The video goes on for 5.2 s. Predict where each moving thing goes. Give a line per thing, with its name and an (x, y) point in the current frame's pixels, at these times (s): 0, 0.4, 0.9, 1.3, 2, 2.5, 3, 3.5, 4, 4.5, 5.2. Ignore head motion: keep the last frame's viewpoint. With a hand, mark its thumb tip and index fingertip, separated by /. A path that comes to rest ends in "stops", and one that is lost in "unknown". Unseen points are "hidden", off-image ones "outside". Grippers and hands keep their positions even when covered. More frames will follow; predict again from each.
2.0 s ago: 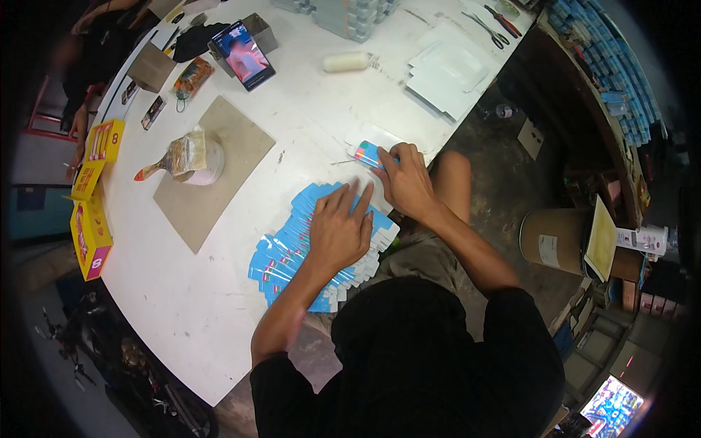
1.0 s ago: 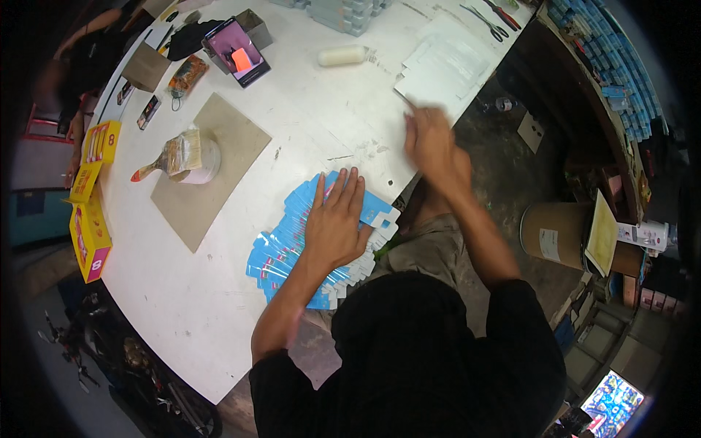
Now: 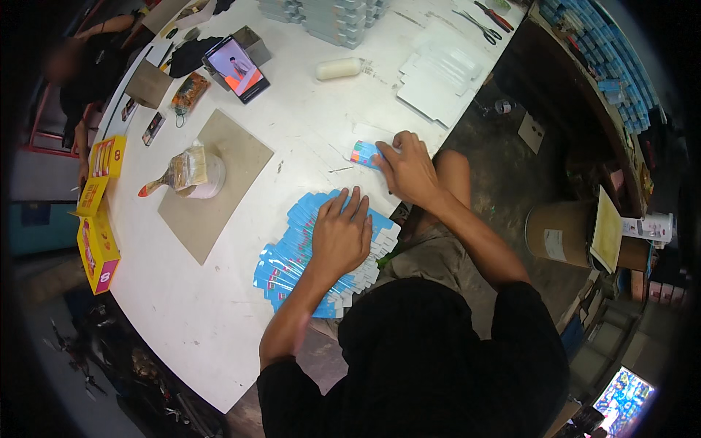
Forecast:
pile of flat white carton blanks: (440, 74) (440, 74) (440, 74) (440, 74) (440, 74) (440, 74) (440, 74) (440, 74) (440, 74) (449, 63) (374, 139)
blue and white carton blank: (375, 154) (376, 156) (367, 218) hidden hidden hidden hidden hidden hidden hidden hidden
blue and white carton blank: hidden hidden (404, 127) (362, 202) hidden hidden hidden hidden hidden hidden hidden
blue and white carton blank: hidden hidden hidden hidden (380, 162) (368, 212) hidden hidden hidden hidden hidden
blue and white carton blank: hidden hidden hidden hidden hidden hidden (379, 166) (375, 217) hidden hidden hidden
right hand: (387, 161)/(379, 142) (373, 176)/(377, 148) (415, 127)/(410, 105) (378, 192)/(373, 183) (391, 165)/(385, 150) (375, 198)/(377, 194) (390, 171)/(387, 151) (422, 119)/(417, 97) (374, 187)/(370, 180) (447, 72)/(470, 45) (391, 168)/(384, 149)

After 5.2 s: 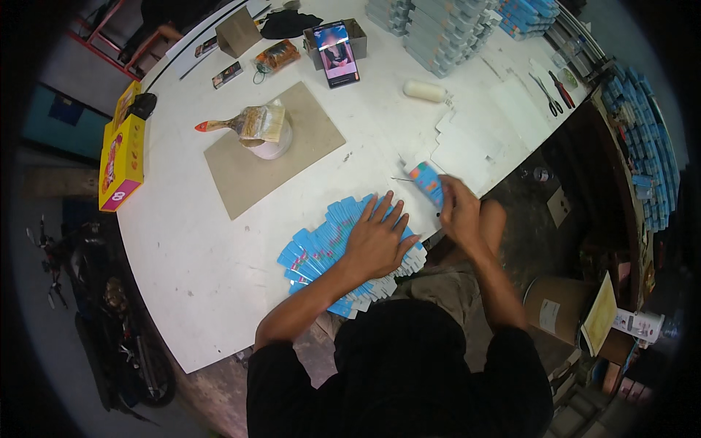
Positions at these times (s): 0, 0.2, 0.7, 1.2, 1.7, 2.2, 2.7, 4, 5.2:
blue and white carton blank: hidden hidden (429, 183) (433, 195) (408, 199) (395, 224) hidden hidden hidden
left hand: (413, 238)/(404, 214) (403, 237)/(405, 201) (407, 238)/(403, 210) (404, 230)/(405, 210) (388, 238)/(393, 205) (384, 249)/(402, 212) (399, 254)/(392, 217) (388, 247)/(403, 207) (386, 252)/(397, 211)
right hand: (439, 195)/(439, 176) (427, 193)/(428, 178) (439, 186)/(439, 172) (438, 209)/(435, 195) (414, 205)/(417, 193) (406, 213)/(402, 218) (422, 209)/(425, 188) (401, 230)/(398, 219) (406, 227)/(406, 226)

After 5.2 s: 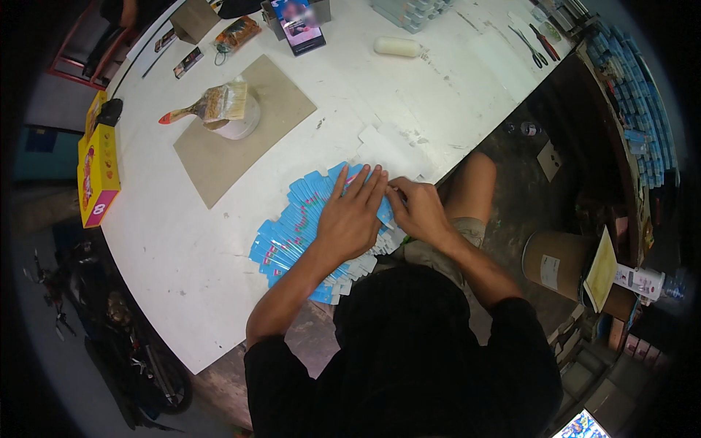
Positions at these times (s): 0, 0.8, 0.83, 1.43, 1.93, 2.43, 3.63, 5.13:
blue and white carton blank: hidden (405, 156) (403, 159) (376, 190) hidden hidden hidden hidden
left hand: (375, 219)/(382, 174) (385, 208)/(376, 183) (385, 209)/(376, 184) (376, 216)/(385, 171) (375, 217)/(388, 172) (392, 211)/(380, 178) (395, 231)/(377, 181) (312, 239)/(264, 211)
right hand: (394, 189)/(394, 188) (412, 159)/(413, 146) (408, 159)/(410, 146) (398, 180)/(398, 174) (396, 192)/(395, 184) (388, 177)/(411, 145) (370, 160)/(363, 139) (306, 234)/(287, 183)

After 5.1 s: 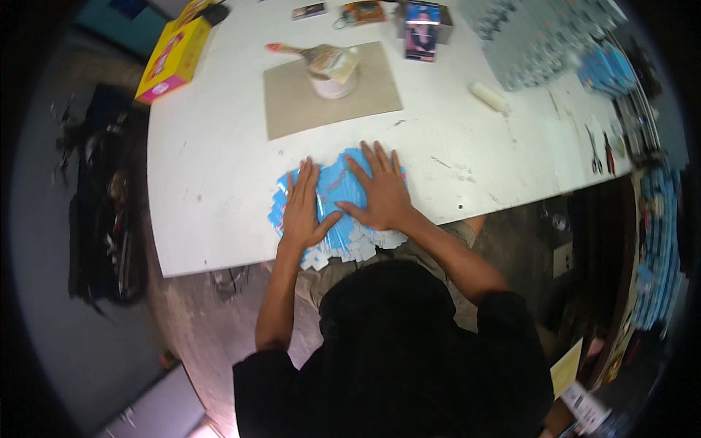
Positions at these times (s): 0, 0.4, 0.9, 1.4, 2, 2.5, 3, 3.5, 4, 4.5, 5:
stack of blue folded cartons: (337, 205) (333, 209) (329, 207) (328, 202) (366, 189) (386, 188) (381, 170) (365, 186) (369, 197) (393, 188) (390, 191)
left hand: (345, 210)/(319, 165) (296, 208)/(261, 192) (270, 225)/(249, 228) (287, 184)/(274, 190) (383, 213)/(340, 178) (383, 203)/(373, 172) (388, 191)/(370, 164) (376, 211)/(360, 150) (379, 218)/(373, 164) (414, 222)/(400, 165) (354, 123)/(381, 156)

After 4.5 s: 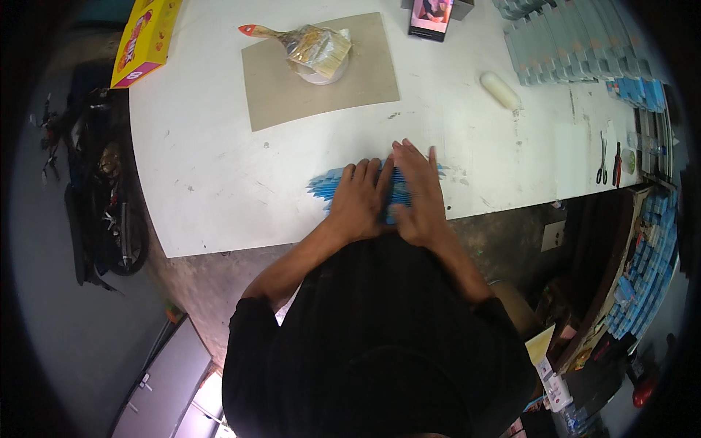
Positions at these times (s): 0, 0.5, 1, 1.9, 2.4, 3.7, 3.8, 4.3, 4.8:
stack of blue folded cartons: (378, 188) (375, 187) (375, 192) (362, 182) (367, 196) (373, 205) (372, 216) (370, 190) (373, 170)
left hand: (399, 217)/(388, 160) (336, 122)/(369, 145) (351, 138)/(368, 149) (324, 184)/(316, 136) (326, 210)/(321, 155) (346, 182)/(347, 172) (346, 215)/(344, 189) (353, 209)/(334, 164) (363, 191)/(353, 147)
right hand: (386, 199)/(395, 150) (323, 224)/(327, 168) (436, 154)/(438, 120) (418, 165)/(401, 120) (431, 201)/(408, 146) (398, 177)/(395, 172) (402, 211)/(399, 189) (398, 205)/(391, 161) (396, 184)/(390, 141)

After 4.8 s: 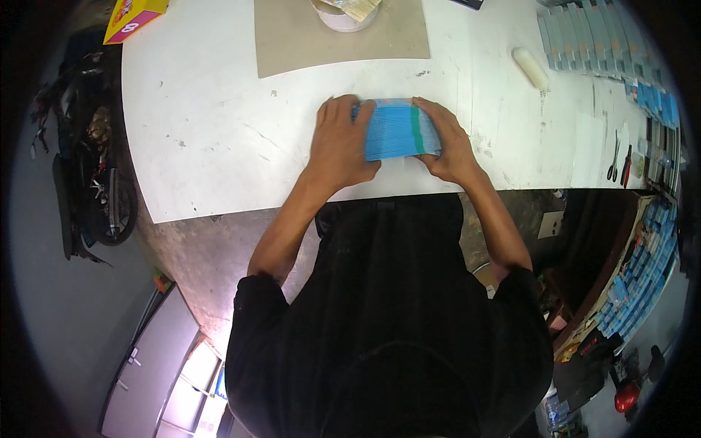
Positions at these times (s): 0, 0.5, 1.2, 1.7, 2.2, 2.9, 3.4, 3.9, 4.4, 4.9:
rubber band: hidden hidden hidden hidden hidden outside outside outside outside (460, 127)
left hand: (379, 152)/(373, 101) (388, 148)/(382, 107) (378, 135)/(379, 97) (378, 130)/(378, 99) (372, 112)/(367, 96) (413, 144)/(391, 110) (381, 157)/(376, 113) (385, 159)/(381, 115) (378, 150)/(376, 115) (391, 151)/(387, 97)
right hand: (415, 148)/(415, 99) (408, 151)/(394, 128) (414, 153)/(393, 130) (416, 158)/(394, 133) (425, 168)/(422, 149) (403, 157)/(406, 141) (369, 140)/(370, 82) outside (507, 2)/outside (444, 151)/(462, 98)

